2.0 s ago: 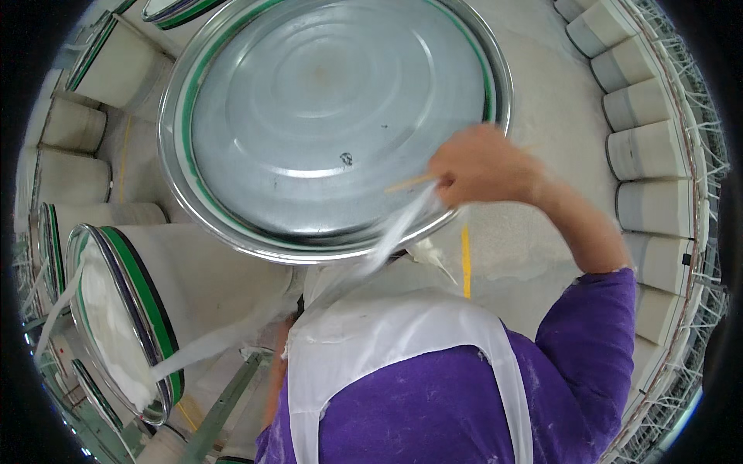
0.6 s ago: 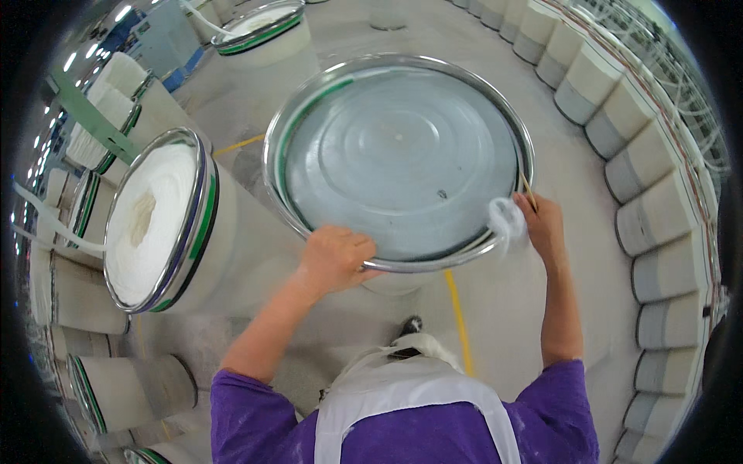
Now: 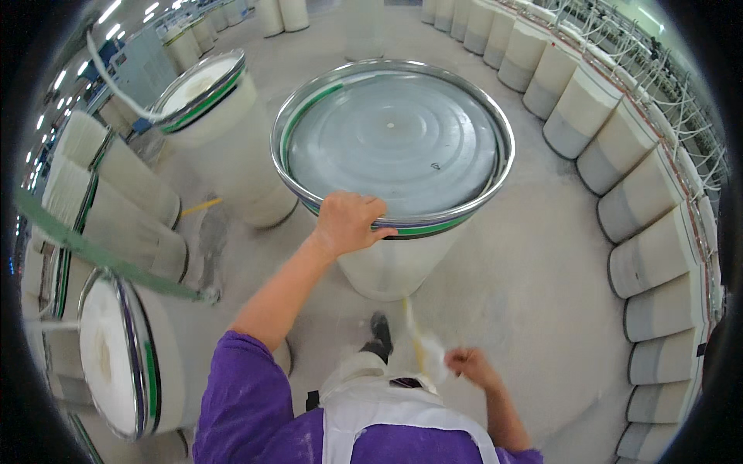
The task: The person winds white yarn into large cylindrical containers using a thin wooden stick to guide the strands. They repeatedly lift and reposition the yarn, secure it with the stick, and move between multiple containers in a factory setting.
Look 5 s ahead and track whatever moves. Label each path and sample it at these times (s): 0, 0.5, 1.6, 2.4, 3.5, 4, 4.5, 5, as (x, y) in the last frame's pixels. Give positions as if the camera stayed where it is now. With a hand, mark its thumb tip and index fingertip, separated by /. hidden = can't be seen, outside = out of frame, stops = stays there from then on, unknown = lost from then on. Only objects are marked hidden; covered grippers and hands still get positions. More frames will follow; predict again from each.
empty sliver can with metal top plate: (392, 174) (409, 73) hidden hidden (181, 41) (181, 41) hidden hidden
thin wooden stick: hidden hidden hidden hidden (168, 121) (158, 128) (153, 130) hidden
partly filled sliver can with green and dark bands: (223, 137) (223, 137) (223, 137) (203, 120) (213, 104) (210, 101) (206, 109) (206, 109)
can heaped high with white sliver: (104, 226) (104, 226) (104, 226) (104, 226) (102, 213) (106, 213) (103, 205) (114, 188)
torn piece of white sliver: (430, 351) (436, 310) hidden hidden hidden hidden hidden hidden
left hand: (391, 236)/(368, 220) (421, 156)/(419, 144) (274, 344)/(265, 344) (183, 209)/(180, 206) (100, 186)/(99, 190) (102, 206)/(100, 211) (120, 186)/(116, 196) (150, 155)/(146, 164)
right hand: (446, 361)/(443, 363) (444, 327)/(448, 330) (229, 237)/(238, 246) (173, 122)/(179, 127) (167, 121)/(170, 116) (158, 128)/(160, 121) (150, 131)/(149, 130) (163, 136)/(165, 141)

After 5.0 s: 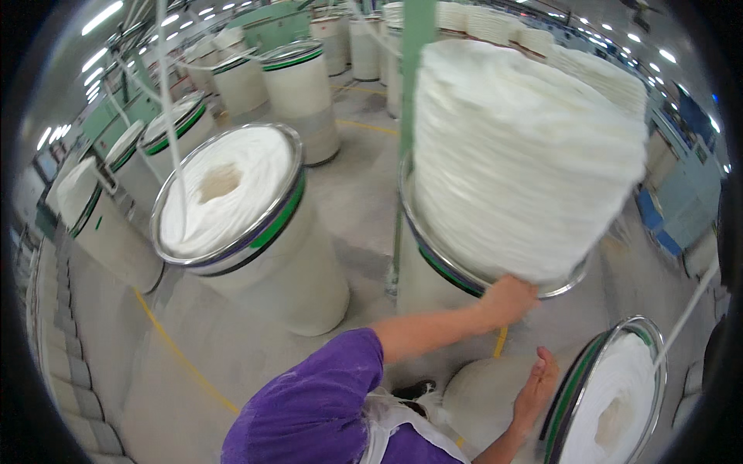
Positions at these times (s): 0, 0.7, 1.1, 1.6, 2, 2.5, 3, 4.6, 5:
can heaped high with white sliver: (511, 197) (424, 294) (357, 348) (230, 397) (177, 392) (126, 360) (103, 335) (93, 226) (99, 229)
left hand: (535, 307)/(524, 294) (376, 411)/(360, 385) outside outside outside outside/(158, 458) (146, 429)/(140, 423) (65, 213)/(71, 207) (127, 192)/(131, 193)
right hand: (543, 361)/(541, 352) (463, 437)/(461, 427) outside outside outside (154, 438)/(161, 433) (129, 371)/(135, 368) (104, 234)/(105, 233) (134, 200)/(134, 200)

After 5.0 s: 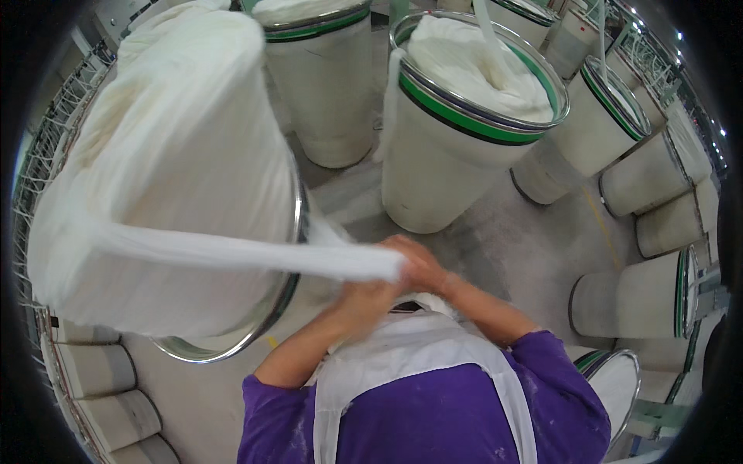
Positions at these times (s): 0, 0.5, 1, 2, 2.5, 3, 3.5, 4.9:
thin wooden stick: hidden hidden hidden (450, 235) (456, 234) (463, 232) (441, 156) hidden
left hand: (398, 268)/(407, 267) (384, 277)/(369, 283) (420, 148)/(398, 128) (418, 170)/(431, 178) (350, 293)/(329, 292) (368, 251)/(368, 249) (386, 227)/(395, 221) (427, 167)/(425, 144)
right hand: (395, 272)/(382, 255) (477, 116)/(479, 107) (532, 154)/(530, 157) (444, 254)/(452, 255) (469, 283)/(472, 279) (451, 234)/(440, 220) (428, 188)/(441, 194) (474, 66)/(444, 102)

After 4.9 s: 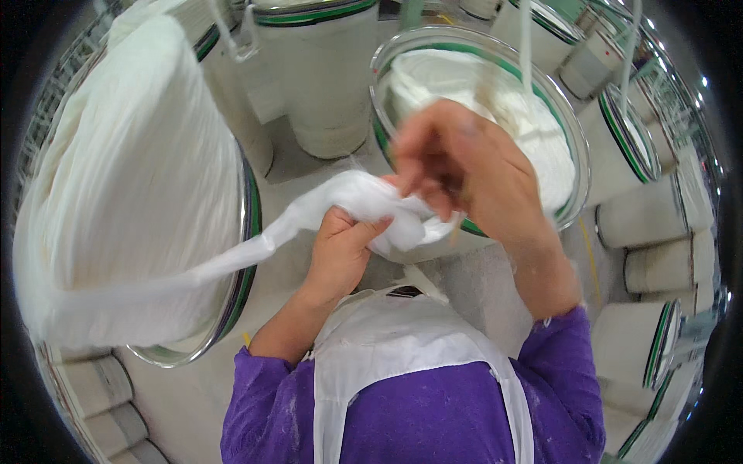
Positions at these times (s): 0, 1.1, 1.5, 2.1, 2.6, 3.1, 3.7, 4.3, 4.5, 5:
thin wooden stick: hidden (356, 160) (362, 152) (414, 153) (450, 211) (468, 243) hidden hidden hidden hidden
partly filled sliver can with purple and green bands: (592, 426) (592, 426) (592, 426) (592, 426) (592, 426) (592, 426) (592, 426) outside outside outside
left hand: (382, 218)/(387, 187) (428, 260)/(438, 251) (428, 251)/(443, 249) (428, 239)/(430, 234) (364, 253)/(376, 269) (303, 295)/(305, 274) (381, 388)/(392, 380) outside outside outside
right hand: (445, 118)/(396, 162) (398, 234)/(396, 210) (395, 228)/(395, 206) (405, 228)/(414, 212) (447, 192)/(424, 193) (452, 274)/(438, 268) outside outside outside outside

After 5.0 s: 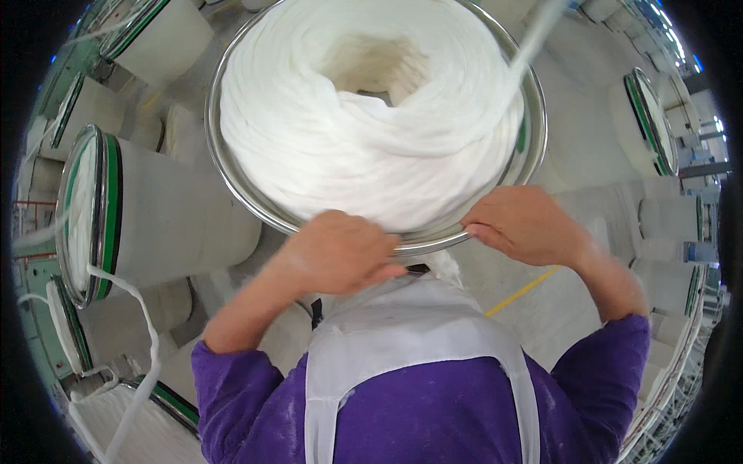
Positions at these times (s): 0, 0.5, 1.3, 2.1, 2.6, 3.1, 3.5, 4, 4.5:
partly filled sliver can with purple and green bands: (374, 122) (340, 129) (344, 130) (330, 131) (332, 122) (337, 118) (339, 115) (335, 100) (338, 95)
left hand: (384, 257)/(381, 247) (306, 199)/(298, 208) (356, 81)/(349, 68) (231, 137)/(235, 115) (373, 153)/(361, 157) (368, 92)/(357, 97) (391, 147)/(370, 157) (340, 80)/(329, 87) (348, 38)/(339, 48)
right hand: (479, 230)/(485, 226) (391, 174)/(381, 164) (472, 122)/(468, 97) (391, 183)/(395, 170) (334, 139)/(323, 124) (439, 104)/(450, 85) (443, 104)/(440, 91) (451, 123)/(443, 108) (443, 93)/(449, 85)

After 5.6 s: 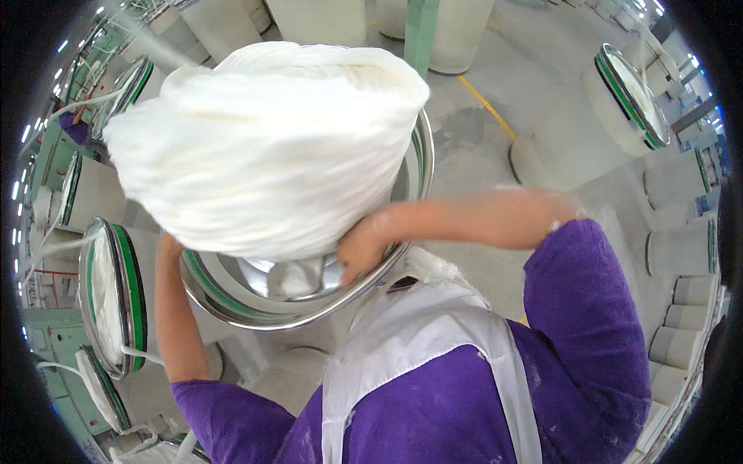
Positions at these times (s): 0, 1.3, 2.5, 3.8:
partly filled sliver can with purple and green bands: (302, 191) (233, 234) (312, 147) (609, 25)
partly filled sliver can with green and dark bands: (592, 122) (592, 122) (592, 122) (624, 101)
left hand: (220, 227)/(211, 199) (295, 222)/(297, 218) (340, 282)/(325, 278) (591, 46)/(584, 47)
right hand: (349, 283)/(361, 269) (323, 215)/(346, 195) (543, 252)/(544, 257) (665, 150)/(665, 149)

